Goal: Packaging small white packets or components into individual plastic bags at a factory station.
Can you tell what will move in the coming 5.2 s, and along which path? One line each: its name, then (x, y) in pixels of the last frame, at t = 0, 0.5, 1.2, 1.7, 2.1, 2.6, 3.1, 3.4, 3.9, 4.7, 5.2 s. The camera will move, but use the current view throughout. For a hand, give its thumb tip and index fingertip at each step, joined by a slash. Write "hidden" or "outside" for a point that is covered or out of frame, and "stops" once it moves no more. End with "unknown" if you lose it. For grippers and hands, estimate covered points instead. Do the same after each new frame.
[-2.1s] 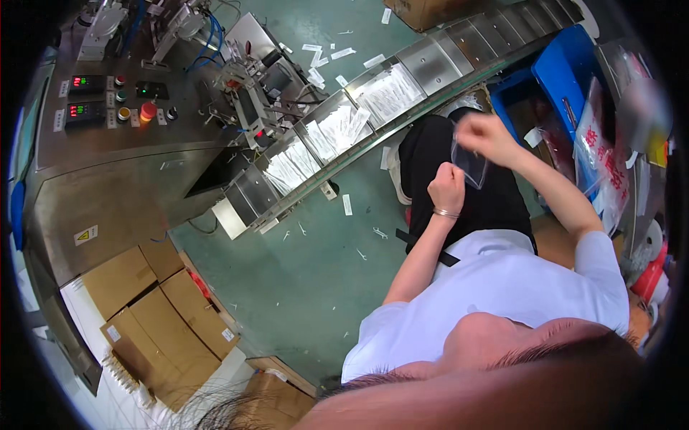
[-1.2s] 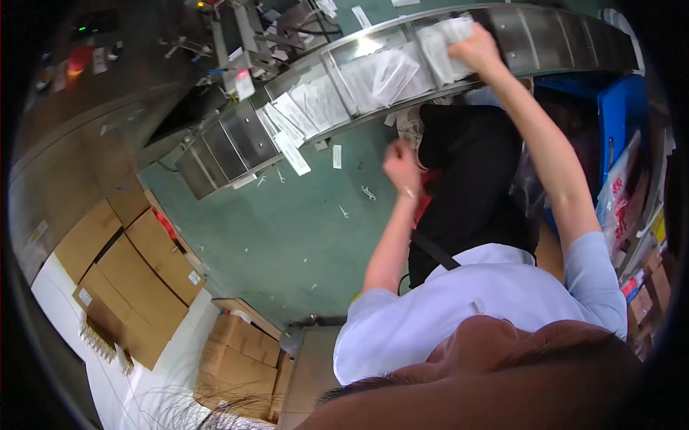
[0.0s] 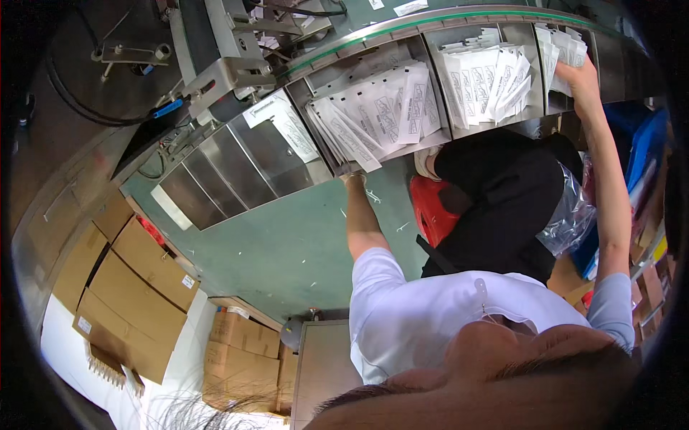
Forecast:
clear plastic zip bag: (567, 215) (567, 215) (567, 215) (567, 215) (567, 215) (567, 215) (567, 215) (567, 215) (567, 215) (571, 184) (574, 182)
bundle of white packets: (562, 57) (559, 55) (553, 58) (554, 56) (554, 58) (550, 59) (566, 74) stops
left hand: (342, 155)/(339, 149) (368, 117)/(378, 98) (397, 134)/(366, 125) (311, 123)/(299, 125) (295, 143)/(290, 151) outside unknown
right hand: (554, 60)/(554, 42) (549, 58)/(551, 40) (536, 44)/(535, 24) (541, 47)/(540, 29) (539, 47)/(540, 27) (533, 41)/(531, 19) (535, 58)/(540, 28) (545, 82)/(562, 50) (554, 82)/(564, 61) (536, 158)/(540, 148) (535, 172)/(544, 161)

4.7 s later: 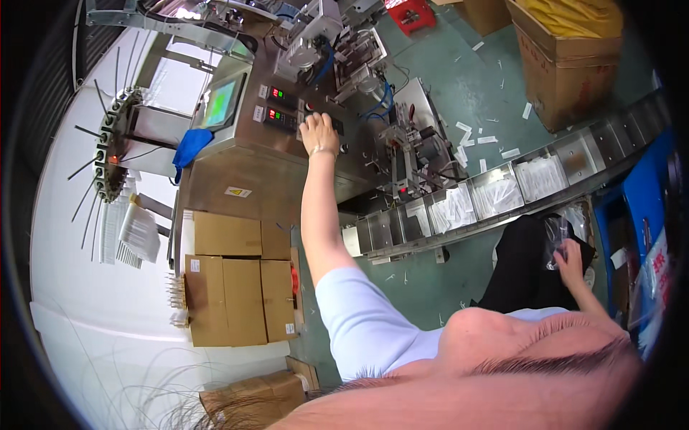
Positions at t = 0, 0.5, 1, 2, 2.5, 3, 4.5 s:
left hand: (334, 127)/(325, 115) (333, 111)/(330, 102) (234, 85)/(212, 84) (397, 211)/(404, 215) (401, 222)/(416, 215) (424, 150)/(415, 149) (405, 223)/(416, 225)
right hand: (559, 252)/(563, 245) (558, 261)/(565, 252) (557, 262)/(566, 251) (564, 254)/(570, 246) (567, 256)/(572, 249) (566, 257)/(571, 250) (553, 215)/(548, 221)

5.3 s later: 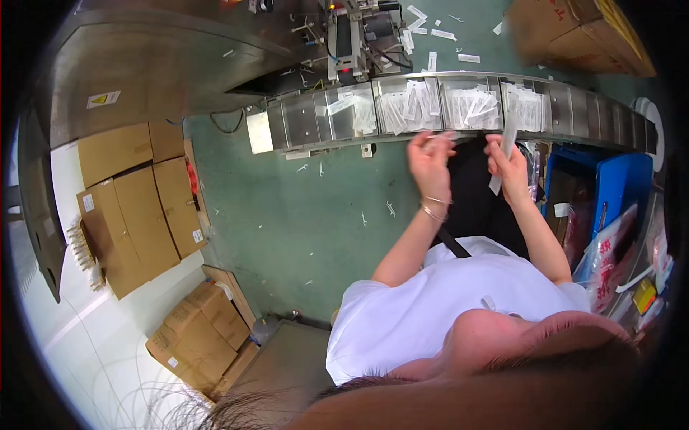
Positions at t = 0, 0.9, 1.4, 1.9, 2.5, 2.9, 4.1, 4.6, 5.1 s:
long white packet strip: (504, 148) (509, 161) hidden hidden hidden hidden hidden hidden hidden
single white packet: hidden hidden hidden hidden hidden hidden outside (329, 107) (347, 95)
left hand: (439, 137)/(428, 130) (417, 142)/(419, 142) (479, 170)/(479, 168) (477, 102)/(476, 104) outside outside outside (337, 116)/(328, 127) (367, 107)/(351, 110)

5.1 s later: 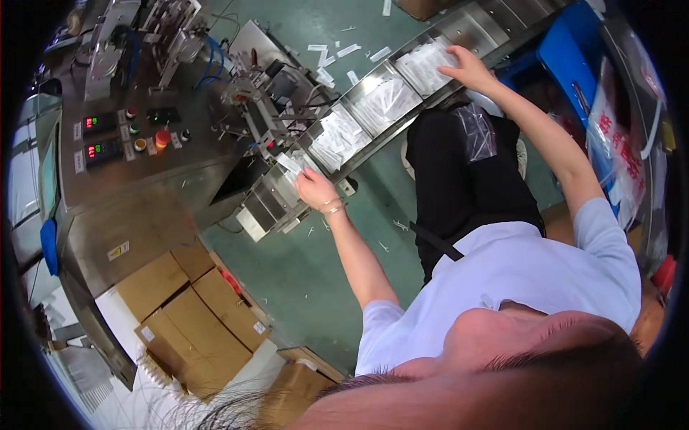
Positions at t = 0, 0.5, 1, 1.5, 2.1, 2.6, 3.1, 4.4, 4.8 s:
clear plastic zip bag: (476, 132) (476, 132) (476, 132) (476, 132) (476, 132) (476, 132) (465, 133) (475, 164) (470, 160)
bundle of white packets: (426, 66) (411, 67) (420, 61) (533, 38) (576, 58) (539, 121) (473, 134) (481, 172) (466, 165)
left hand: (310, 165)/(302, 174) (414, 164)/(398, 156) (396, 90)/(406, 91) (506, 16)/(516, 21) (560, 32)/(568, 41) (515, 104)/(529, 100) (463, 140)/(459, 146) (484, 187)/(481, 160) (492, 185)/(493, 155)
right hand: (442, 69)/(449, 48) (410, 78)/(433, 55) (424, 65)/(425, 47) (517, 56)/(528, 26) (561, 70)/(579, 48) (533, 143)/(531, 109) (482, 141)/(480, 128) (490, 171)/(486, 162) (489, 174)/(489, 163)

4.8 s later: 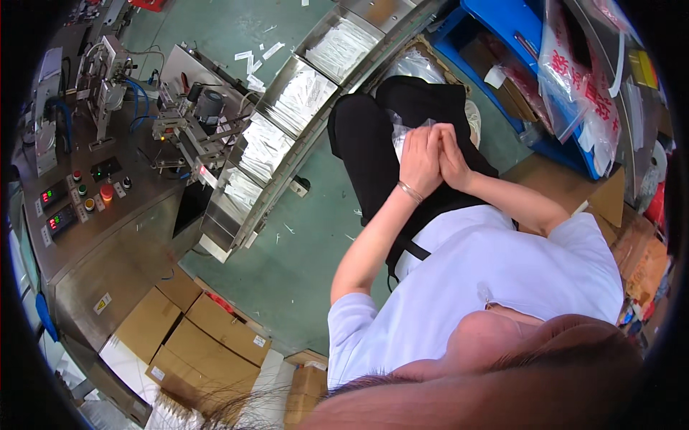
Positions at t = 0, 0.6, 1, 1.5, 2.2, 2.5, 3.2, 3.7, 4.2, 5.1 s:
clear plastic zip bag: (409, 138) (422, 155) (422, 155) (422, 155) (422, 155) (422, 155) (422, 155) (422, 155) (422, 155) (406, 150)
bundle of white packets: (406, 143) (424, 159) (424, 159) (424, 159) (424, 159) (424, 159) (424, 159) (424, 159) (424, 159) (404, 152)
bundle of white packets: (342, 49) (341, 57) (330, 65) (327, 61) (515, 7) (522, 15) (524, 21) (460, 122) (465, 119) (418, 146)
left hand: (441, 159)/(434, 127) (400, 126)/(360, 108) (335, 79)/(321, 82) (339, 74)/(328, 75) outside outside/(513, 2) outside/(518, 1) (467, 111)/(461, 100) (412, 108)/(409, 112) (411, 167)/(411, 169)
right hand: (432, 148)/(430, 136) (326, 59)/(358, 24) (309, 66)/(336, 57) (320, 78)/(321, 72) (501, 15)/outside (506, 25)/(526, 4) (502, 29)/(515, 8) (444, 143)/(455, 107) (459, 139)/(454, 111) (427, 162)/(425, 150)

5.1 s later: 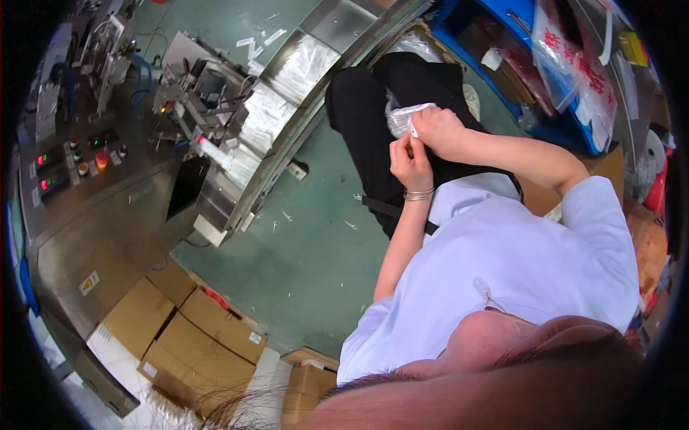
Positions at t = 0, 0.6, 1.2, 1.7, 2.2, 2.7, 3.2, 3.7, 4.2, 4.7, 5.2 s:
clear plastic zip bag: (409, 119) (421, 122) (419, 123) (416, 123) (417, 107) (432, 136) (424, 114) (414, 116) (410, 100) (413, 98) (416, 89)
bundle of white packets: (407, 121) (425, 124) (426, 125) (415, 124) (423, 131) (431, 138) (425, 118) (412, 119) (410, 102) (412, 100) (417, 94)
bundle of white packets: (421, 117) (425, 123) (425, 124) (415, 124) (423, 131) (431, 138) (425, 118) (411, 118) (410, 102) (412, 100) (416, 94)
left hand: (415, 135)/(414, 138) (416, 121)/(412, 122) (414, 123)/(410, 124) (422, 131)/(411, 119) (445, 134)/(441, 104) (447, 143)/(427, 118) (403, 117)/(401, 115) (423, 125)/(421, 120) (420, 117)/(418, 111) (406, 106)/(403, 102) (401, 70)/(396, 72)
right hand: (430, 134)/(428, 122) (444, 128)/(421, 111) (438, 134)/(426, 111) (423, 120)/(422, 95) (423, 125)/(430, 85) (439, 122)/(439, 104) (450, 110)/(452, 108) (421, 139)/(419, 135) (430, 137)/(428, 131) (418, 135)/(422, 132) (428, 124)/(434, 120)

